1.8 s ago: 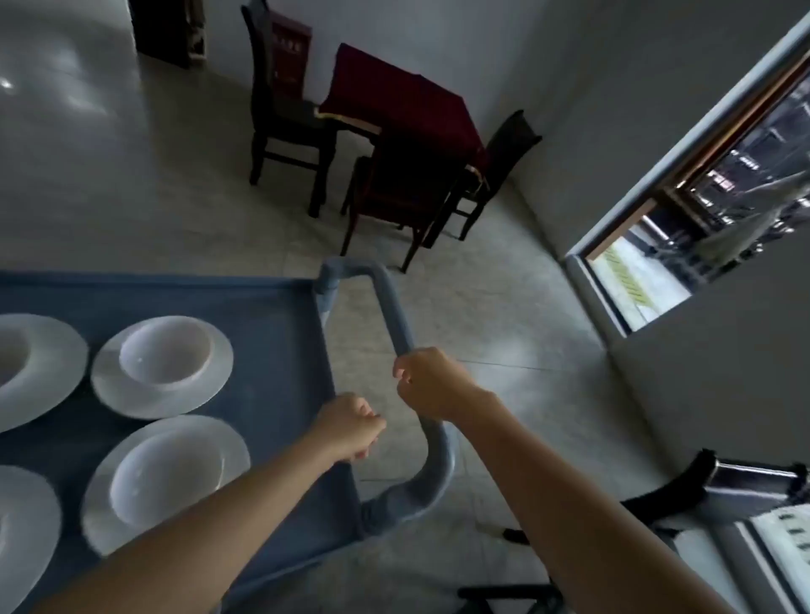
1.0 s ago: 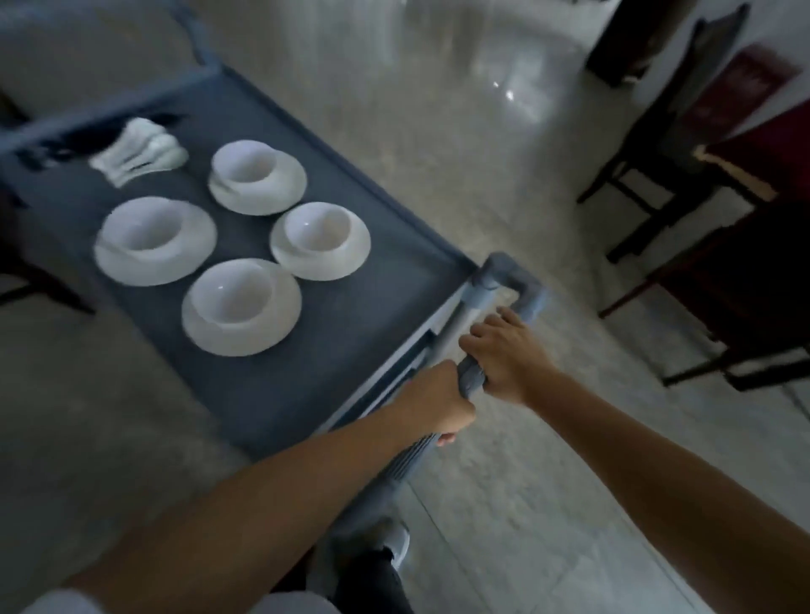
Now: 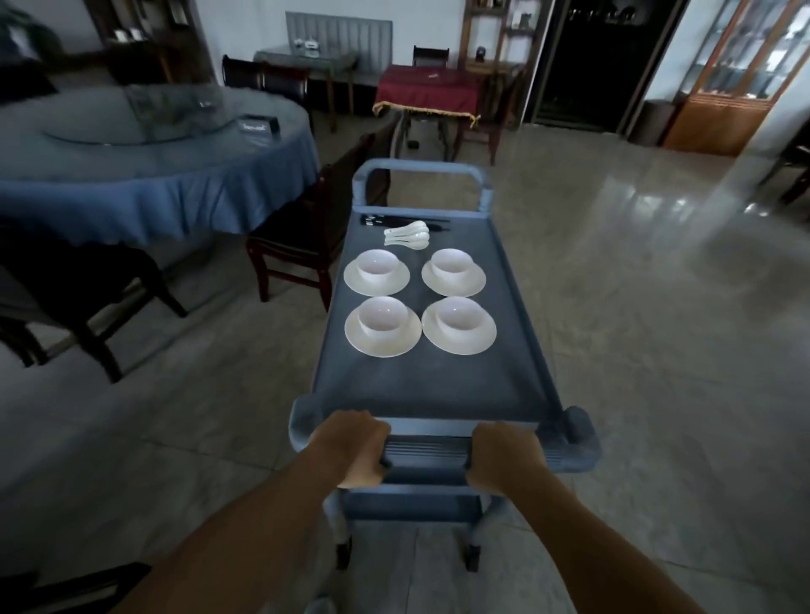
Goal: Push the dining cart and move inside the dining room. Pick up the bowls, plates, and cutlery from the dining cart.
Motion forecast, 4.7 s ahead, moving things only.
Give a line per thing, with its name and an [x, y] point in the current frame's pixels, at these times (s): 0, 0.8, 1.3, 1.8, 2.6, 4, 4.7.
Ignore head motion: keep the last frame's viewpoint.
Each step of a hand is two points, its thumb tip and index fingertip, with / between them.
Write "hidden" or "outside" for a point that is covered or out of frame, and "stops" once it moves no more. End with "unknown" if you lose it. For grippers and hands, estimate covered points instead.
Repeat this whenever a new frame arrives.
blue-gray dining cart: [428, 317] [417, 264] [412, 227] [404, 198] [389, 179] [416, 212] [416, 212]
white plate: [377, 275] [377, 275] [377, 275] [377, 275] [377, 275] [377, 275] [397, 239]
white bowl: [377, 265] [377, 265] [377, 265] [377, 265] [377, 265] [377, 265] [402, 229]
left hand: [384, 463]/[373, 452] [363, 352]/[358, 344] [354, 289]/[350, 285] [349, 247]/[348, 245] [357, 208]/[344, 211] [404, 168]/[401, 172] [406, 165]/[403, 171]
right hand: [472, 462]/[482, 450] [437, 363]/[443, 357] [416, 307]/[422, 304] [400, 259]/[408, 258] [346, 229]/[360, 236] [400, 173]/[412, 176] [398, 181]/[408, 187]

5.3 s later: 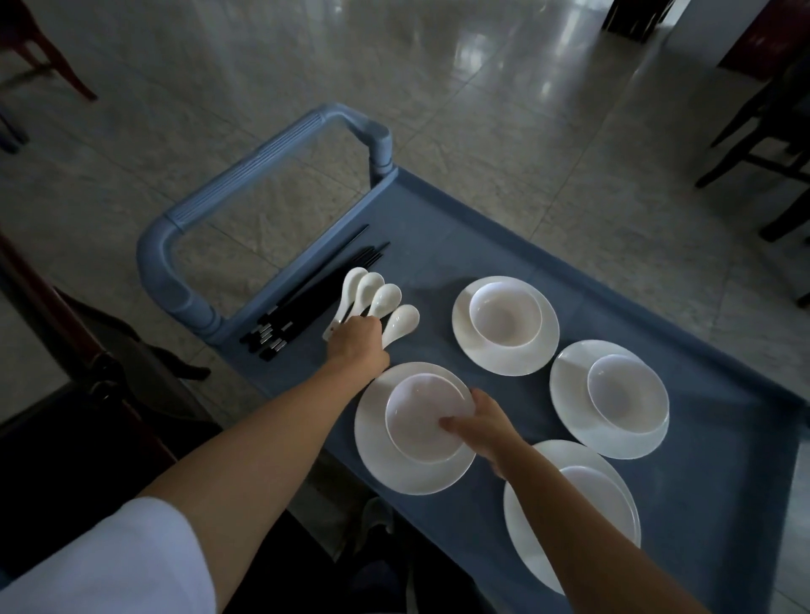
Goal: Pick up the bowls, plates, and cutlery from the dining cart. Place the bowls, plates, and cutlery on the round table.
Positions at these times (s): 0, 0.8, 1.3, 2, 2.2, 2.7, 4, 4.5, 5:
white plate: [415, 428] [424, 427] [424, 429] [423, 429] [421, 428] [423, 427] outside outside outside
white bowl: [427, 417] [437, 417] [439, 419] [437, 420] [436, 420] [440, 416] outside outside outside
white ceramic spoon: [396, 327] [338, 283] [326, 306] [341, 319] [326, 301] [305, 300] outside outside outside
pair of black chopsticks: hidden hidden hidden hidden [302, 291] [315, 301] outside outside hidden
left hand: [374, 350]/[371, 346] [325, 298]/[309, 320] [298, 327]/[292, 326] [314, 335]/[304, 343] [315, 323]/[307, 340] [298, 321]/[291, 344] outside outside outside
right hand: [440, 421]/[454, 398] [438, 422]/[450, 402] [437, 423]/[452, 404] [436, 423]/[451, 403] [436, 422]/[451, 402] [441, 429]/[445, 403] outside outside outside

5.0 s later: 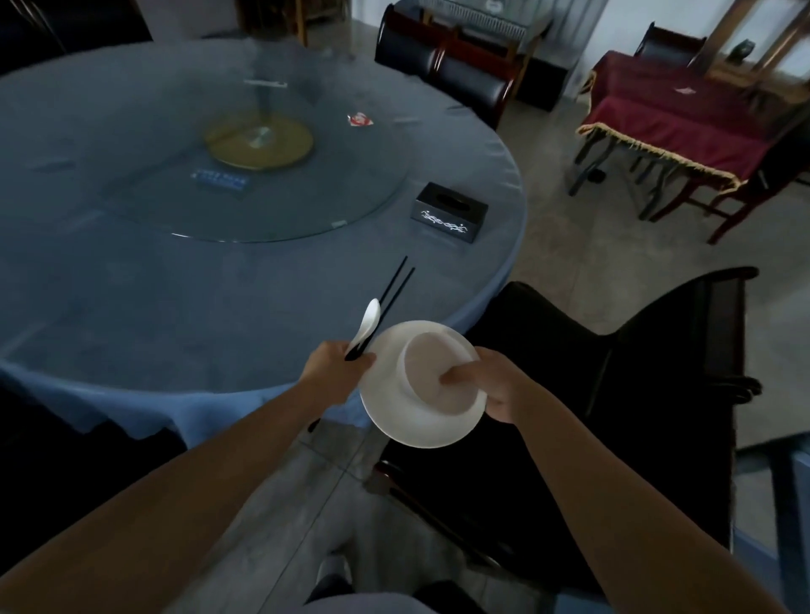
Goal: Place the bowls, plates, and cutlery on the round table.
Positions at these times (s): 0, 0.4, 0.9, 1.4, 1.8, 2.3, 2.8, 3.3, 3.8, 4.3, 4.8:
white plate: [423, 385] [394, 356] [439, 306] [421, 291] [380, 287] [420, 274] [435, 265] [432, 277] stops
white bowl: [438, 372] [405, 353] [437, 312] [420, 299] [381, 295] [424, 284] [440, 274] [434, 285] [433, 286] [435, 266] [435, 266]
white ceramic spoon: [367, 323] [340, 307] [388, 271] [371, 259] [326, 263] [370, 258] [392, 262] [394, 268] [396, 266] [400, 231] [430, 238]
pair of black chopsticks: [373, 327] [347, 309] [391, 278] [374, 267] [329, 269] [374, 271] [397, 273] [396, 278] [394, 274] [410, 239] [442, 251]
left hand: [370, 355]/[351, 370] [345, 336]/[330, 349] [391, 296]/[383, 307] [375, 285]/[368, 293] [332, 287]/[326, 297] [381, 275]/[382, 282] [400, 276]/[404, 285] [398, 283]/[399, 290] [398, 279]/[396, 289] [409, 243]/[419, 250] [440, 251]/[454, 262]
right hand: [437, 379]/[439, 358] [411, 348]/[409, 337] [445, 292]/[443, 293] [429, 274]/[433, 277] [386, 268]/[387, 278] [426, 264]/[429, 265] [438, 256]/[447, 255] [436, 268]/[447, 260] [433, 265]/[448, 258] [441, 230]/[438, 238] [439, 241]/[436, 247]

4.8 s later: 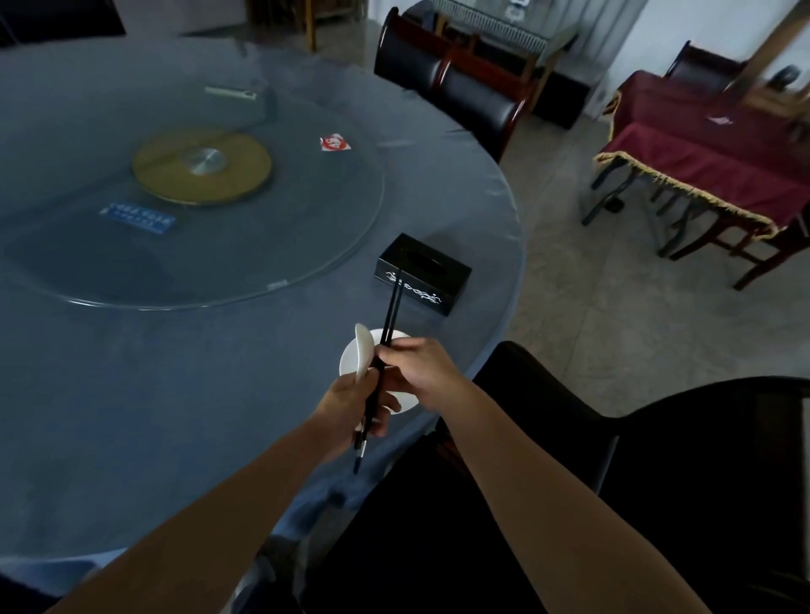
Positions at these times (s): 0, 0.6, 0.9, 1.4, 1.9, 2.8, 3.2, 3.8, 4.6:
white ceramic spoon: [362, 349] [383, 362] [383, 367] [388, 372] [387, 381] [356, 364] [357, 350] stops
pair of black chopsticks: [378, 368] [392, 372] [394, 376] [400, 377] [398, 384] [432, 356] [432, 356] [412, 356] [410, 356]
left hand: [375, 369]/[395, 387] [387, 389]/[396, 408] [390, 396]/[395, 415] [399, 398]/[404, 422] [396, 408]/[402, 431] [364, 388]/[376, 399] [358, 370]/[369, 379] [350, 368]/[361, 374] [349, 372]/[360, 379]
right hand: [375, 353]/[372, 359] [394, 350]/[387, 358] [395, 356]/[387, 363] [405, 355]/[399, 366] [407, 358]/[401, 370] [424, 341]/[431, 341] [419, 346]/[425, 347] [410, 353]/[410, 351] [412, 346]/[413, 348]

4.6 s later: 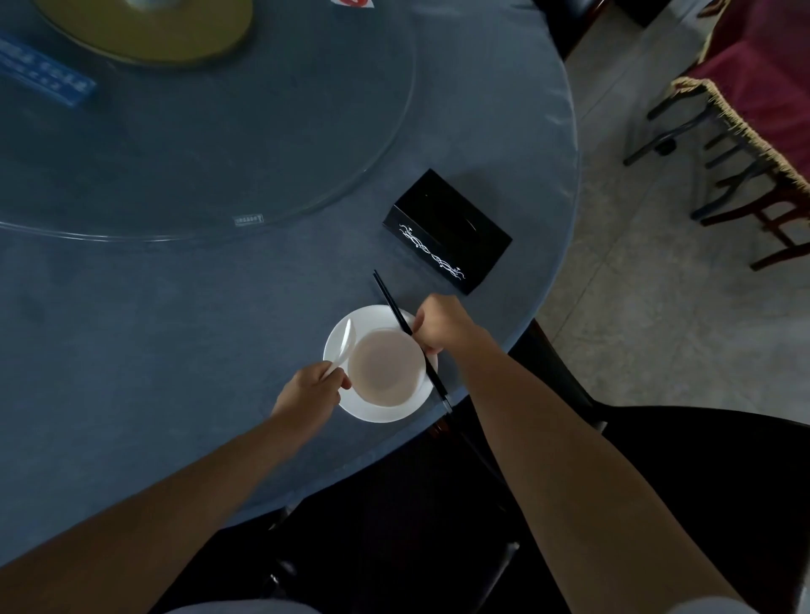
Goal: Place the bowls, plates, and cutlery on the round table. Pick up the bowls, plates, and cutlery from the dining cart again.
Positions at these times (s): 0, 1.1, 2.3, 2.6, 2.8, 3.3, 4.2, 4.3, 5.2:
white ceramic spoon: [344, 347] [409, 374] [374, 367] [376, 371] [376, 371] [376, 371] hidden hidden hidden
left hand: [336, 376]/[350, 388] [372, 400]/[376, 404] [348, 357]/[343, 362] [321, 383]/[308, 360] [300, 426]/[300, 430] [334, 591]/[328, 572] unknown
right hand: [420, 336]/[420, 338] [413, 383]/[416, 373] [412, 383]/[403, 388] [422, 416]/[414, 410] [420, 448]/[418, 438] [422, 563]/[422, 546] outside outside outside

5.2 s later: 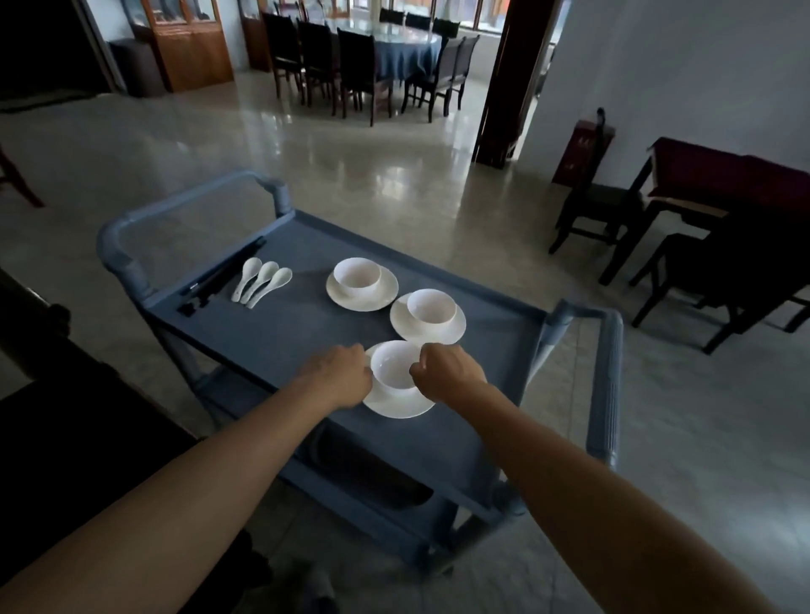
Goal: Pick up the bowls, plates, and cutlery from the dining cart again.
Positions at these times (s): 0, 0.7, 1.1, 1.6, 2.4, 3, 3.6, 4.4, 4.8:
white plate: [399, 382] [399, 382] [396, 378] [390, 382] [306, 346] stops
white bowl: [397, 367] [397, 367] [400, 363] [389, 369] [305, 335] [313, 332] stops
white ceramic spoon: [272, 285] [272, 285] [272, 285] [272, 285] [272, 285] [272, 285] [277, 269] [273, 248] [260, 244]
left hand: [363, 364]/[356, 366] [374, 342]/[363, 349] [380, 367]/[367, 346] [368, 377]/[361, 360] [284, 335]/[274, 328] [265, 281]/[261, 291] [261, 292]/[256, 280] [266, 258]/[254, 269] [265, 249]/[259, 264]
right hand: [416, 365]/[424, 371] [408, 352]/[419, 341] [403, 376]/[423, 350] [402, 376]/[423, 362] [321, 338]/[339, 326] stops

